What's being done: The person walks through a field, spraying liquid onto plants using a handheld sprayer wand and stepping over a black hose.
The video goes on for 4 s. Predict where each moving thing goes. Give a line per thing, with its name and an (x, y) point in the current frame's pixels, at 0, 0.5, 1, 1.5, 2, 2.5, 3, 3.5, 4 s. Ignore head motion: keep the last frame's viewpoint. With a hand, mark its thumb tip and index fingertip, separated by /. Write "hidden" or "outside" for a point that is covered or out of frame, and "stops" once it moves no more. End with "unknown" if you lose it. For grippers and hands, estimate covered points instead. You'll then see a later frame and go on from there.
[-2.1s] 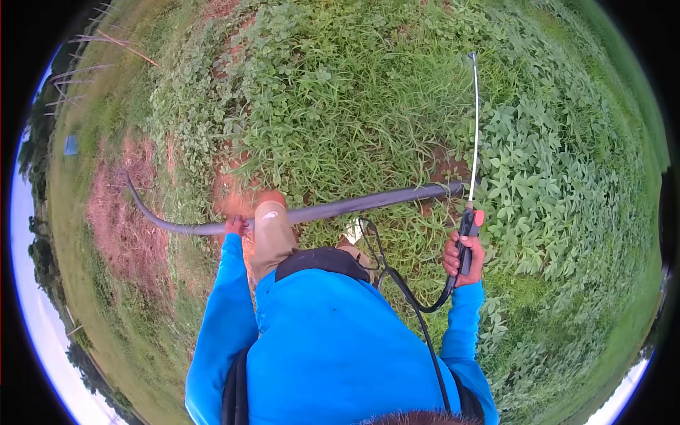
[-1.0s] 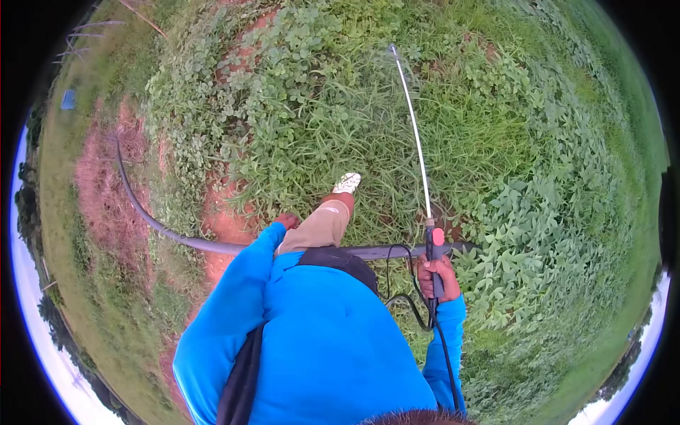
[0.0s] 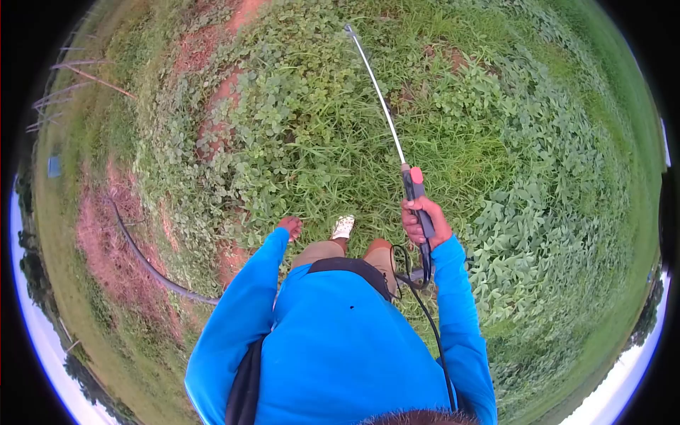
sprayer wand with black and red handle: (401, 155) (462, 208) (508, 218) (470, 272) (458, 311) (490, 264) (523, 235) (555, 194) (509, 251)
left hand: (300, 219)/(300, 224) (312, 211)/(313, 217) (367, 168)/(364, 173) (395, 159)/(390, 164) (395, 142)/(391, 145) (407, 144)/(404, 147) (398, 145)/(395, 146) (400, 143)/(395, 147) (395, 146)/(391, 149)
right hand: (411, 205)/(411, 209) (459, 249)/(455, 255) (492, 278)/(487, 275) (464, 331)/(459, 333) (444, 355)/(437, 359) (475, 331)/(470, 329) (502, 274)/(494, 275) (539, 210)/(530, 214) (494, 296)/(483, 293)

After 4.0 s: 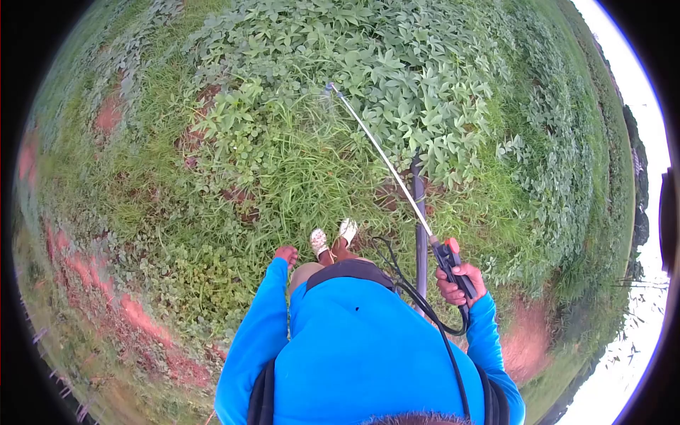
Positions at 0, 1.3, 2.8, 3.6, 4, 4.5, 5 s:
sprayer wand with black and red handle: (420, 218) (447, 105) outside outside outside outside outside
left hand: (292, 247)/(294, 250) (297, 204)/(298, 208) (298, 35)/(300, 41) (284, 36)/(285, 40) (283, 41)/(282, 46) (294, 32)/(293, 37) (322, 15)/(321, 19)
right hand: (457, 269)/(449, 277) (460, 134)/(452, 142) outside outside outside outside outside

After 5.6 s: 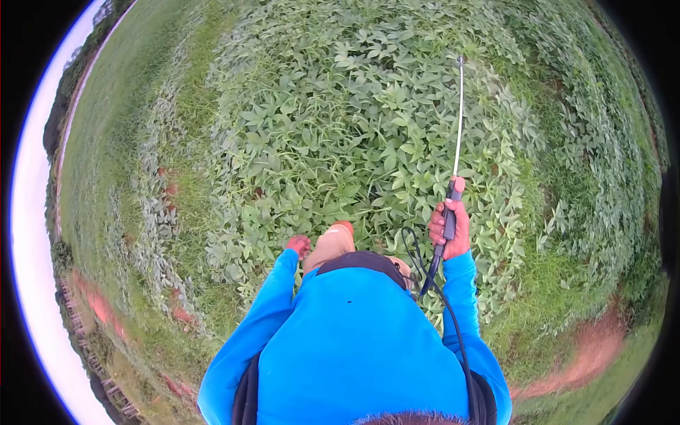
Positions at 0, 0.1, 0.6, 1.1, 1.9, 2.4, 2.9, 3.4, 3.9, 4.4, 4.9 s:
sprayer wand with black and red handle: (456, 168) (425, 161) (284, 127) (313, 99) (409, 68) (333, 38) (304, 10) outside outside outside outside
left hand: (307, 238)/(309, 242) (301, 244)/(302, 249) (296, 238)/(300, 243) (297, 202)/(301, 206) (312, 193)/(315, 198) (302, 157)/(305, 163) (301, 151)/(305, 157) (306, 129)/(308, 134) (306, 79)/(308, 85) (299, 115)/(301, 119) (299, 68)/(302, 73)
right hand: (450, 200)/(442, 210) (429, 193)/(423, 204) (312, 145)/(317, 158) (322, 118)/(327, 129) (407, 86)/(406, 98) (347, 48)/(346, 57) (320, 18)/(317, 26) (369, 3)/(367, 11) outside/(385, 0) outside/(347, 2) outside

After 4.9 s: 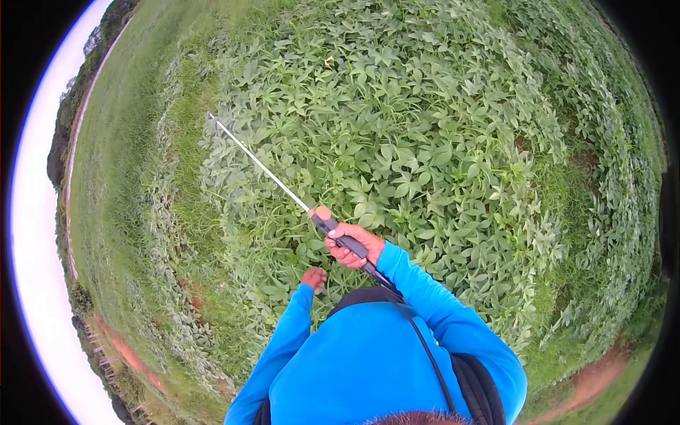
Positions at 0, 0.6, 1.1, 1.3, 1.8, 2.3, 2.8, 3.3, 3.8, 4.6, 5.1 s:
sprayer wand with black and red handle: (304, 207) (399, 140) (475, 141) (461, 111) (330, 81) (286, 56) (345, 14) (385, 6) (319, 7) outside outside
left hand: (320, 269)/(324, 274) (300, 269)/(300, 268) (317, 220)/(320, 225) (330, 195)/(332, 202) (319, 186)/(321, 192) (322, 148)/(325, 153) (318, 144)/(321, 148) (315, 137)/(318, 144) (305, 121)/(309, 128) (301, 90)/(304, 96) (296, 64)/(299, 70)
right hand: (334, 233)/(337, 244) (396, 171)/(394, 185) (456, 160)/(448, 171) (452, 130)/(446, 144) (354, 95)/(353, 106) (309, 59)/(310, 69) (361, 21)/(357, 30) (385, 18)/(386, 27) (332, 14)/(334, 22) outside/(318, 0) outside

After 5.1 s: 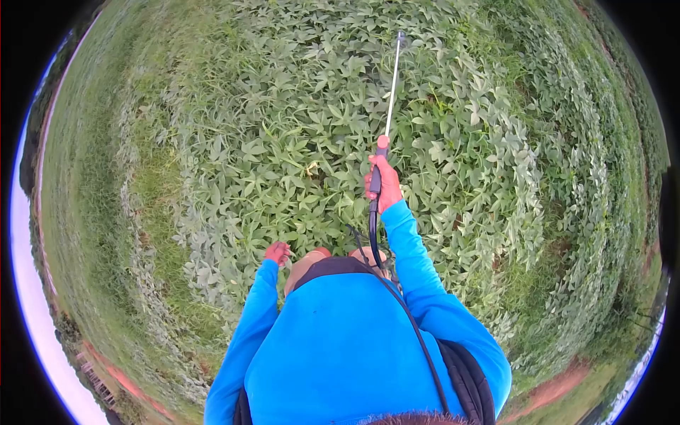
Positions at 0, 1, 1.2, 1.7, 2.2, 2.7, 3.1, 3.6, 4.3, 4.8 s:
sprayer wand with black and red handle: (387, 131) (265, 119) (229, 122) (240, 100) (326, 75) (344, 36) (268, 28) (194, 61) (247, 1) outside
left hand: (283, 241)/(288, 247) (278, 205)/(280, 210) (277, 189)/(280, 194) (272, 205)/(275, 211) (287, 205)/(287, 209) (287, 165)/(288, 169) (277, 132)/(280, 136) (278, 131)/(280, 136) (268, 129)/(272, 133) (267, 109)/(270, 113)
right hand: (374, 158)/(375, 169) (290, 138)/(295, 150) (256, 134)/(266, 143) (252, 123)/(262, 130) (329, 96)/(332, 110) (344, 54)/(344, 65) (281, 36)/(282, 43) (215, 59)/(220, 64) (253, 8)/(258, 16) outside

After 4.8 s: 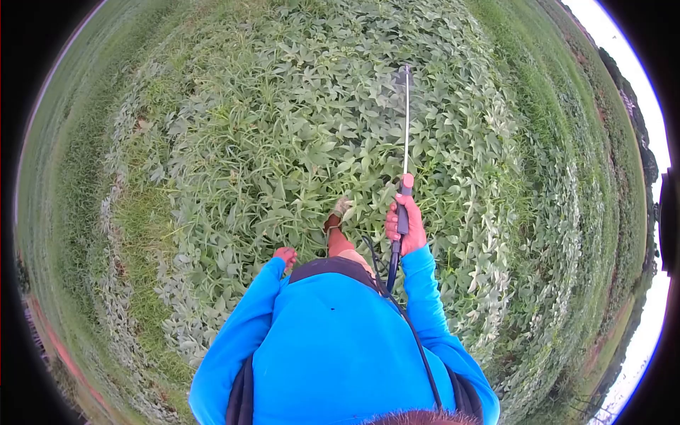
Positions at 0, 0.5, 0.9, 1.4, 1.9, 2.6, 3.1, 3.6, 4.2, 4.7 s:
sprayer wand with black and red handle: (406, 168) (465, 116) (411, 77) (341, 60) (311, 31) (406, 31) (445, 46) (401, 10) outside outside
left hand: (293, 250)/(295, 254) (302, 191)/(303, 195) (305, 151)/(305, 158) (285, 183)/(280, 185) (295, 142)/(295, 150) (308, 133)/(307, 139) (319, 125)/(315, 132) (329, 93)/(328, 99) (330, 88)/(328, 93) (323, 77)/(322, 83)
right hand: (402, 196)/(398, 208) (454, 136)/(447, 144) (413, 94)/(409, 103) (366, 79)/(369, 89) (333, 47)/(337, 57) (405, 45)/(403, 53) (439, 55)/(436, 62) (407, 19)/(405, 25) outside/(347, 3) outside

